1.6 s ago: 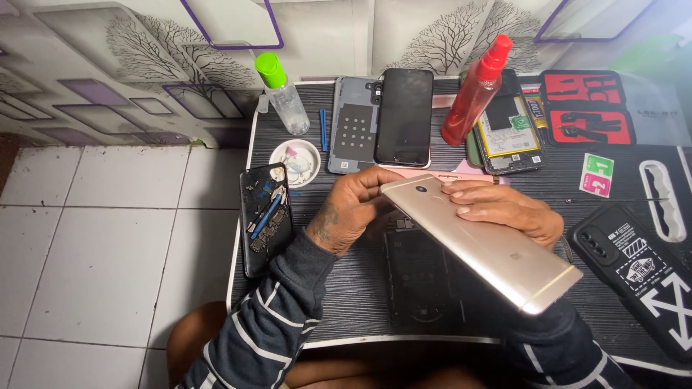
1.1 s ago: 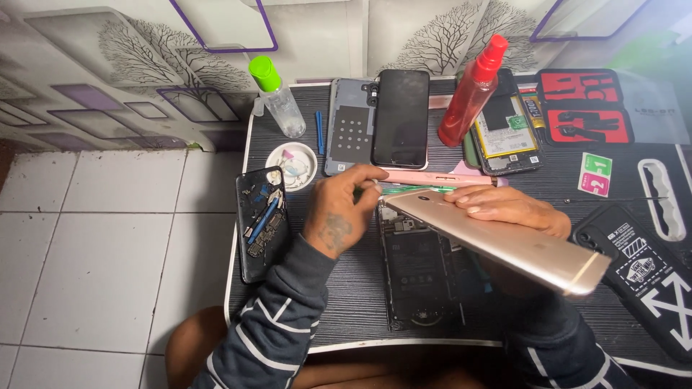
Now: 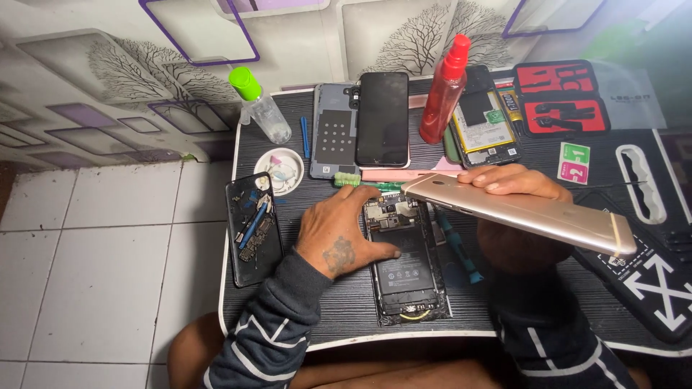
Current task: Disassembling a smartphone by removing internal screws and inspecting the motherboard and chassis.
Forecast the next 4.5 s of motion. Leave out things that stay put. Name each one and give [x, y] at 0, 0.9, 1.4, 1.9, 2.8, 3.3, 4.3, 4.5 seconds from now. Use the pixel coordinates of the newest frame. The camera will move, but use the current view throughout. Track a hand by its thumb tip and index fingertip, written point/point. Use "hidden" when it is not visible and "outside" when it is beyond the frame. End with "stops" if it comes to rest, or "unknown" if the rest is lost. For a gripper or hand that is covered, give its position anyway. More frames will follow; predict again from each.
gold phone back cover: [514, 214] [529, 257] [473, 229] [426, 180] [425, 181] [411, 206] [369, 237] [339, 223]
opened phone body with exposed black battery: [405, 257] [407, 264] [410, 276] stops
left hand: [400, 253]/[378, 191] [400, 271]/[368, 193] [362, 224]/[363, 211] [367, 219]/[378, 216] [378, 219]/[378, 224] [377, 213]/[380, 208] [370, 243]/[363, 202] [349, 222]/[341, 207]
right hand: [535, 208]/[493, 191] [555, 261]/[512, 244] [466, 228]/[462, 233] [421, 201]/[428, 215] [421, 198]/[425, 209] [400, 206]/[397, 207] [403, 216]/[375, 205] [435, 202]/[414, 185]

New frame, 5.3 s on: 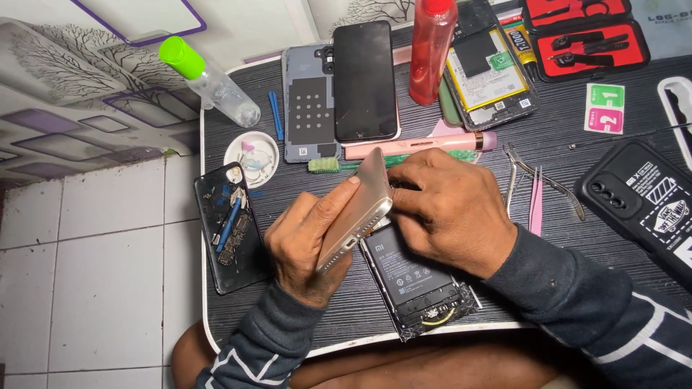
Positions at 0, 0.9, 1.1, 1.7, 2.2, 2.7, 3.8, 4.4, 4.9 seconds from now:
gold phone back cover: [357, 211] [350, 206] [352, 204] [364, 199] [367, 199] [368, 200] [372, 200] [363, 195] [365, 190]
left hand: [351, 221]/[352, 180] [340, 212]/[343, 182] [335, 197]/[346, 180] [343, 199]/[354, 178] [351, 198]/[357, 180] [352, 195]/[356, 180] [354, 199]/[358, 182] [351, 192]/[349, 177] [353, 191]/[349, 175]
right hand: [399, 203]/[381, 197] [394, 202]/[386, 196] [394, 201]/[370, 194] [393, 204]/[385, 205] [391, 204]/[387, 206] [392, 207]/[386, 207] [396, 213]/[396, 213] [384, 213]/[366, 207] [385, 212]/[367, 207]

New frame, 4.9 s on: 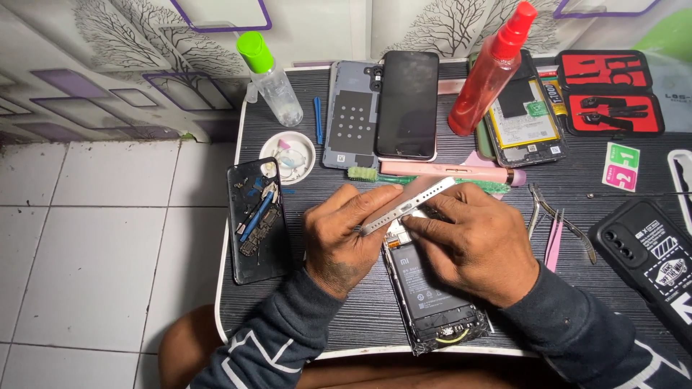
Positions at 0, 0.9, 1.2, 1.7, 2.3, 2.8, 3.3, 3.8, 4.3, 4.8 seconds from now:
gold phone back cover: [408, 202] [418, 207] [419, 207] [419, 208] [423, 209] [424, 208] [427, 209] stops
left hand: [393, 202]/[397, 186] [398, 207]/[406, 188] [401, 208]/[408, 188] [403, 212]/[409, 190] [400, 210]/[407, 192] [396, 208]/[407, 194] [397, 210]/[409, 195] [398, 211]/[409, 197] stops
right hand: [418, 227]/[403, 219] [416, 203]/[428, 201] [416, 206]/[423, 200] [412, 201]/[430, 211] [425, 210]/[433, 209] [421, 209]/[428, 209] [426, 203]/[436, 210] [422, 203]/[431, 210] [422, 204]/[429, 210] [425, 208]/[435, 212]

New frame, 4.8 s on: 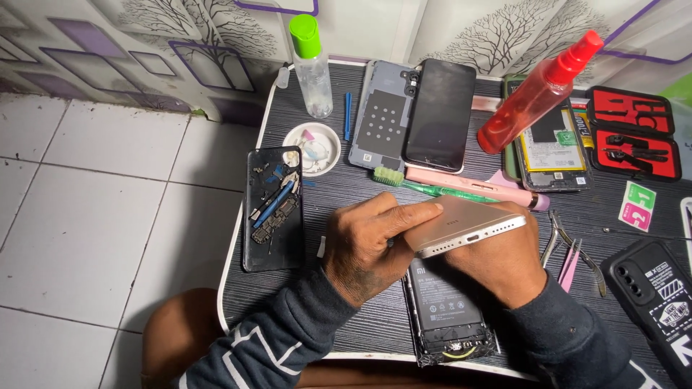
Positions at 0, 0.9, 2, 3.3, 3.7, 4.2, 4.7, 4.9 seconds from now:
left hand: [424, 222]/[443, 211] [427, 218]/[441, 206] [428, 217]/[436, 204] [428, 213]/[437, 198] stops
right hand: [446, 220]/[455, 226] [448, 215]/[451, 213] [445, 253]/[444, 251] [437, 251]/[459, 269] [440, 254]/[439, 252] [436, 252]/[445, 257] [434, 252]/[451, 258] [434, 251]/[451, 256]

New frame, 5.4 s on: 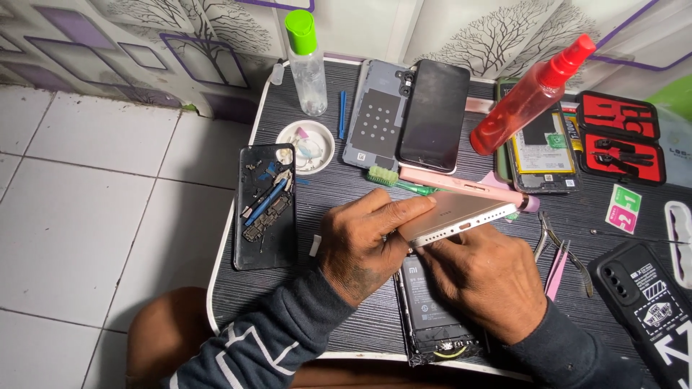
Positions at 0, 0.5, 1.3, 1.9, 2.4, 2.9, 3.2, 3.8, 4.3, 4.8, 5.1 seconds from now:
left hand: [408, 215]/[431, 198] [404, 214]/[427, 198] [406, 213]/[429, 198] [407, 207]/[425, 192] [412, 209]/[427, 196] [412, 210]/[429, 197] [414, 212]/[430, 197] [410, 212]/[430, 198] [395, 223]/[428, 194] [398, 211]/[427, 194] [405, 205]/[424, 194]
right hand: [425, 255]/[439, 257] [427, 253]/[423, 241] [434, 250]/[439, 242] [435, 246]/[435, 238] [437, 246]/[435, 240] [433, 248]/[446, 257] [435, 250]/[449, 259] [433, 251]/[448, 259] [427, 251]/[446, 260] [424, 250]/[432, 246] [424, 250]/[422, 237]

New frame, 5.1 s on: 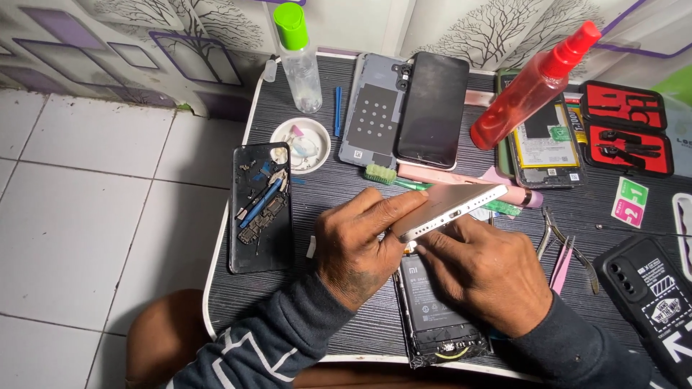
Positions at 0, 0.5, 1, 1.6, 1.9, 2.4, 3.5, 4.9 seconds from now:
gold phone back cover: [447, 210] [449, 208] [448, 208] [451, 210] [447, 211] [447, 210] [442, 210] [439, 270]
left hand: [404, 205]/[423, 193] [392, 212]/[424, 191] [405, 205]/[424, 191] [397, 211]/[427, 194] [402, 208]/[425, 194] [416, 205]/[425, 194] [385, 222]/[424, 192] [400, 275]/[432, 262]
right hand: [424, 249]/[422, 236] [426, 253]/[423, 234] [425, 249]/[422, 233] [422, 246]/[435, 249] [426, 250]/[423, 240] [426, 246]/[419, 231] [443, 247]/[425, 230] [483, 297]/[478, 259]

